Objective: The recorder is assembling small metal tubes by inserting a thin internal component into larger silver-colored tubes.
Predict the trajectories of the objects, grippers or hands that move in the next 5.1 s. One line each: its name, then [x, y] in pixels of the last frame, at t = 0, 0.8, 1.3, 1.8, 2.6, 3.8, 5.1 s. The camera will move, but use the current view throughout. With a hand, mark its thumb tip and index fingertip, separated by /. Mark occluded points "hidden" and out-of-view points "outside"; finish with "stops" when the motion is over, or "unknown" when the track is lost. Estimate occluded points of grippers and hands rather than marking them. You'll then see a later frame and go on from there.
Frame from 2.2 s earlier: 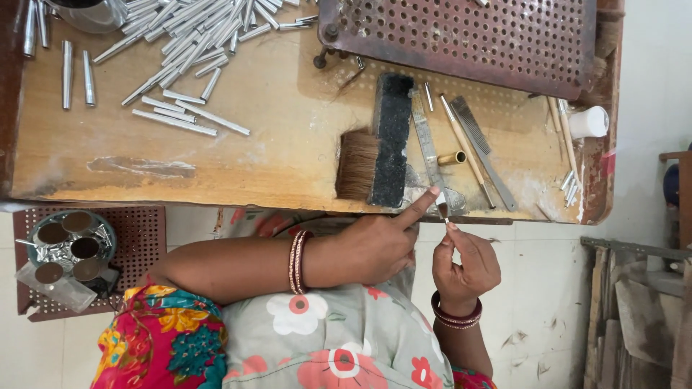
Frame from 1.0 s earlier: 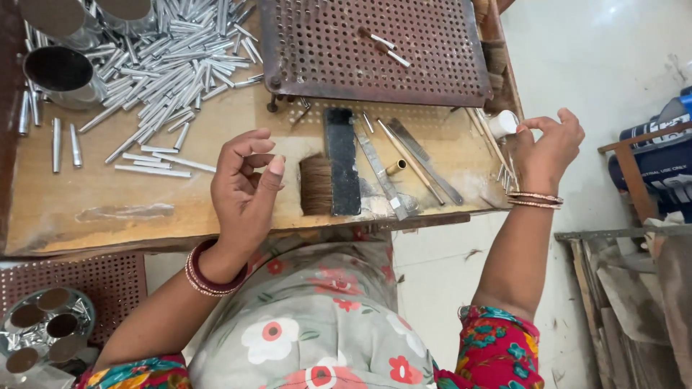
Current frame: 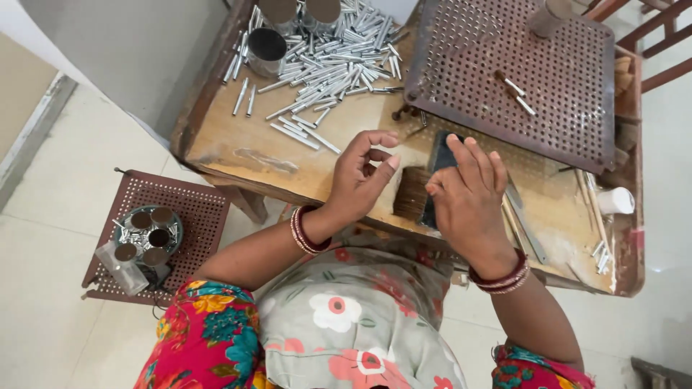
small tuft of brown bristles: hidden hidden hidden hidden [452, 226] hidden [503, 195]
left hand: [395, 160]/[392, 142] [415, 224]/[413, 172] [385, 196]/[389, 161] [400, 214]/[398, 203] [449, 234]/[445, 231] [493, 197]/[524, 159] [420, 163]/[413, 152]
right hand: [434, 189]/[435, 191] [434, 221]/[446, 212] [405, 204]/[408, 205] [414, 205]/[422, 203] [445, 239]/[453, 226] [471, 232]/[516, 188] [481, 195]/[500, 196]

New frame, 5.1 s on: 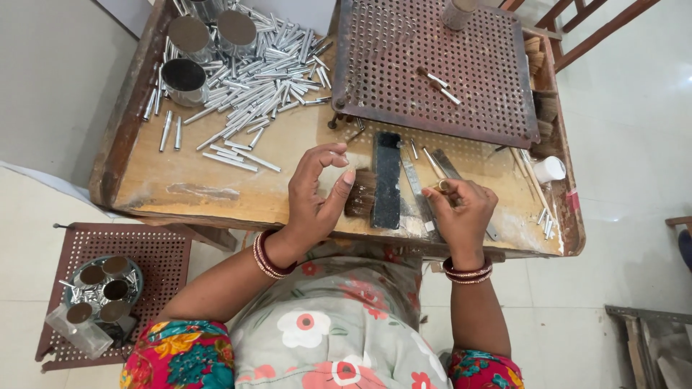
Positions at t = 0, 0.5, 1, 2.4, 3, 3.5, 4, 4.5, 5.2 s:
silver tube with brown bristle tip: hidden hidden hidden hidden [399, 230] [401, 235] [391, 233] [394, 237] [365, 187]
small brass cup: [441, 188] [433, 186] [421, 192] stops
thin wooden rod with metal tip: [435, 165] [435, 165] [435, 165] [435, 165] [435, 165] [435, 165] [435, 165] [435, 165] [454, 181]
small tuft of brown bristles: [443, 185] [442, 182] [449, 213] [440, 212] [417, 233] [415, 238] [414, 234] hidden hidden
left hand: [352, 171]/[342, 162] [363, 177]/[356, 167] [418, 206]/[420, 198] [281, 101]/[274, 83] [386, 232]/[395, 221] [388, 238]/[394, 226] [383, 238]/[387, 226] [393, 245]/[391, 235] [364, 191]/[363, 195]
right hand: [423, 188]/[440, 187] [440, 178]/[445, 175] [471, 218]/[465, 214] [448, 216]/[450, 209] [432, 232]/[425, 226] [416, 237]/[424, 230] [426, 247]/[434, 232] [394, 276]/[417, 216] [463, 207]/[469, 208]

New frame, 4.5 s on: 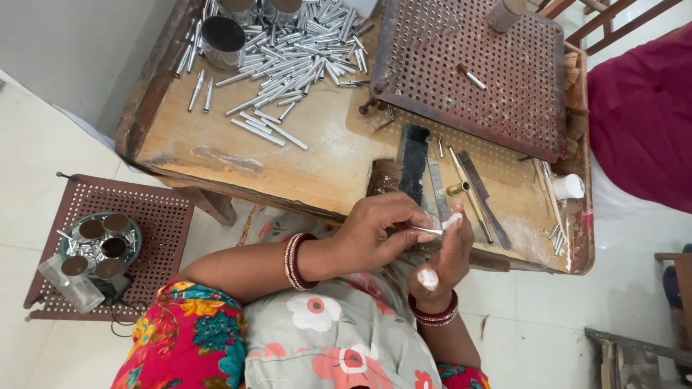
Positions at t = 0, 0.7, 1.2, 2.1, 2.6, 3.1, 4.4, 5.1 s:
silver tube with brown bristle tip: [427, 230] [403, 177] [398, 178] [430, 235] [428, 240] [428, 235] [453, 250] [441, 238]
thin wooden rod with metal tip: [470, 196] [485, 184] [431, 219] [475, 195] stops
left hand: [425, 238]/[425, 228] [401, 181]/[398, 184] [395, 179]/[395, 179] [425, 240]/[425, 223] [418, 217]/[418, 223] [428, 246]/[422, 245] [413, 285]/[406, 279] [438, 250]/[432, 243]
right hand: [424, 269]/[454, 212] [491, 210]/[497, 212] [448, 241]/[456, 236] [426, 245]/[435, 233] [426, 254]/[433, 241] [421, 247]/[429, 244] [458, 271]/[459, 259] [431, 267]/[440, 257]

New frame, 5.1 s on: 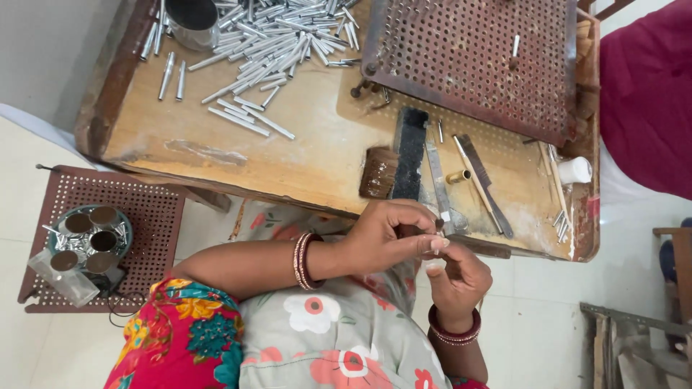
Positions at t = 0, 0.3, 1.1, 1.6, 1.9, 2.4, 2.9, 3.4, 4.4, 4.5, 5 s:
silver tube with brown bristle tip: [440, 234] [437, 237] [499, 128] [522, 43] stops
small tuft of brown bristles: hidden hidden hidden hidden hidden hidden [412, 190] [424, 214] hidden hidden hidden
left hand: [437, 247]/[430, 239] [422, 222]/[432, 219] [388, 175]/[391, 134] [395, 215]/[397, 141] [360, 181]/[350, 125] [371, 201]/[371, 176] [372, 201]/[367, 183] [419, 221]/[411, 219] [456, 182]/[492, 142] [460, 188]/[493, 141] [469, 178]/[504, 124]
right hand: [429, 261]/[439, 251] [433, 248]/[440, 237] [501, 135]/[503, 139] [415, 199]/[424, 183] [394, 204]/[402, 196] [384, 186]/[390, 180] [419, 194]/[428, 187] [419, 228]/[424, 214] [475, 180]/[474, 177] [471, 183]/[478, 173] [460, 181]/[469, 166]

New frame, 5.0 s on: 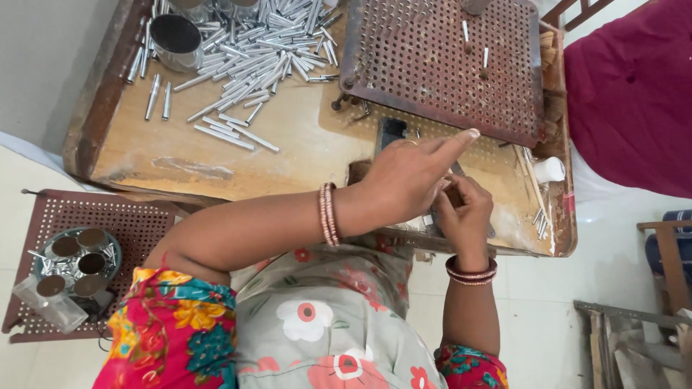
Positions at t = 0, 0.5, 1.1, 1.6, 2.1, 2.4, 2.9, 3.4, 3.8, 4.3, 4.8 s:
small tuft of brown bristles: hidden [448, 182] [447, 178] [451, 176] [458, 187] [443, 213] [435, 220] [429, 224] [454, 182] [451, 176] [448, 171]
left hand: [442, 185]/[467, 134] [349, 158]/[342, 152] [351, 166]/[343, 153] [350, 170]/[342, 154] [378, 181]/[375, 160] [429, 213]/[423, 205] [425, 217]/[417, 219] [423, 224]/[416, 226] [432, 181]/[431, 141] [438, 179]/[455, 147] [426, 169]/[447, 107]
right hand: [436, 188]/[444, 174] [429, 183]/[445, 180] [427, 181]/[445, 182] [434, 178]/[448, 172] [480, 187]/[473, 186] [462, 217]/[457, 211] [440, 228]/[444, 219] [422, 236]/[430, 218] [462, 182]/[460, 179] [445, 179]/[448, 174] [430, 189]/[463, 157]

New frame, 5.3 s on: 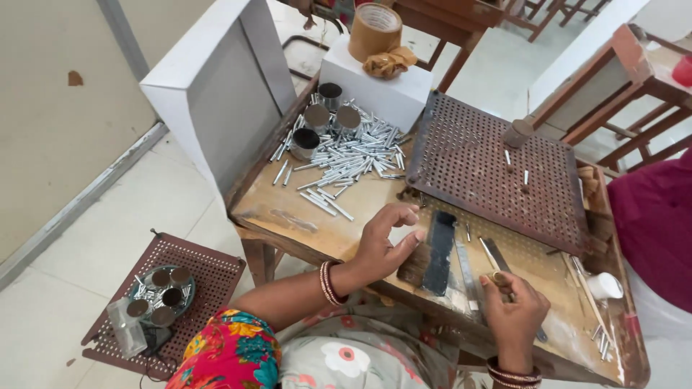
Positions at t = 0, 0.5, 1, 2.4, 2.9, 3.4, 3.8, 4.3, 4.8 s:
small brass cup: [500, 279] [496, 278] [494, 281] [483, 292] [480, 279] [480, 279] [480, 279] [480, 279] hidden
small tuft of brown bristles: [501, 277] [496, 274] [495, 278] [489, 293] [490, 314] [478, 314] [454, 308] [434, 263] hidden
left hand: [420, 230]/[412, 224] [413, 233]/[408, 235] [410, 236]/[406, 234] [412, 259]/[409, 251] [473, 301]/[474, 287] [472, 307]/[464, 308] [451, 296]/[443, 301] [355, 160]/[355, 156] [370, 153]/[375, 143]
right hand: [485, 278]/[496, 274] [479, 277]/[491, 276] [478, 282]/[491, 275] [484, 289]/[489, 289] [513, 322]/[508, 316] [473, 325]/[481, 307] [463, 305]/[465, 306] [432, 270]/[424, 262] [472, 269]/[464, 270]

